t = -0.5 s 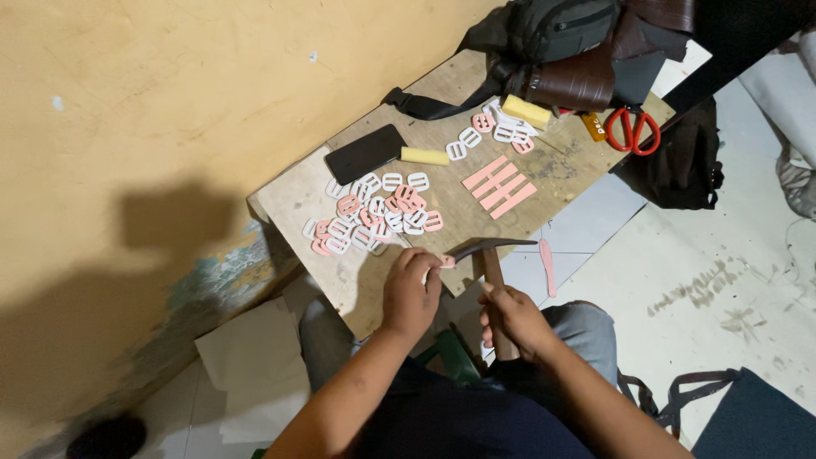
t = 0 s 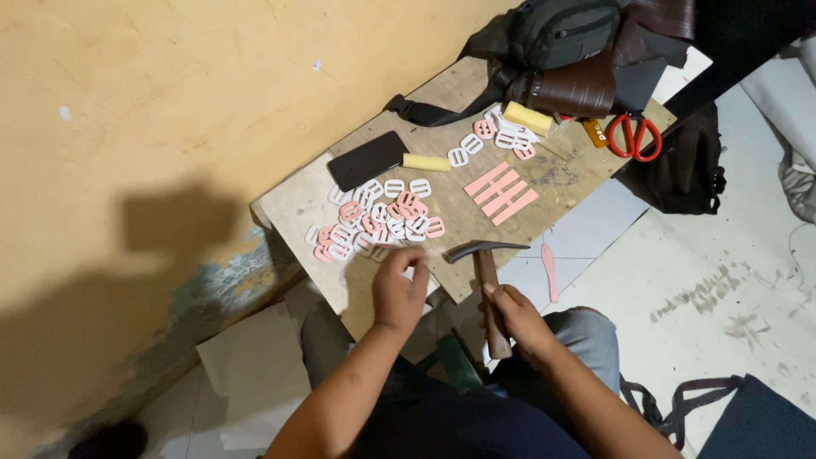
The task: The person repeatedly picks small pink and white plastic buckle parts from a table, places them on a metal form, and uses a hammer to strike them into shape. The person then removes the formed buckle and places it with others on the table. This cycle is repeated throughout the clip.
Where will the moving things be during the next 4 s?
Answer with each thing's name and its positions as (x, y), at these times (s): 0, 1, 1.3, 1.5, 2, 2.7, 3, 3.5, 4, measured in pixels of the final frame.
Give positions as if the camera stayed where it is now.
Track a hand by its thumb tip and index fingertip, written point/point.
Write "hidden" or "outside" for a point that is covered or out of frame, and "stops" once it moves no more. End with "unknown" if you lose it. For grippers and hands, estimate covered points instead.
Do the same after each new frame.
hammer with wooden handle: (488, 278) (489, 281) (489, 281) (489, 281) (485, 270) (487, 292) (497, 305) (489, 282) (486, 306)
pink and white plastic buckle: (458, 157) (456, 153) (458, 155) (446, 198) (454, 281) stops
left hand: (424, 260)/(423, 253) (434, 267)/(421, 268) (434, 269)/(420, 268) (431, 264)/(420, 265) (437, 272)/(425, 261) (449, 295)/(438, 275) (448, 294)/(437, 274) (450, 295)/(438, 269) (453, 296)/(434, 263)
right hand: (487, 283)/(479, 294) (456, 159)/(452, 132) (453, 158)/(458, 141) (454, 197)/(458, 190) (480, 297)/(484, 273) (485, 318)/(495, 302) (492, 330)/(507, 320) (489, 312)/(501, 302) (481, 327)/(491, 318)

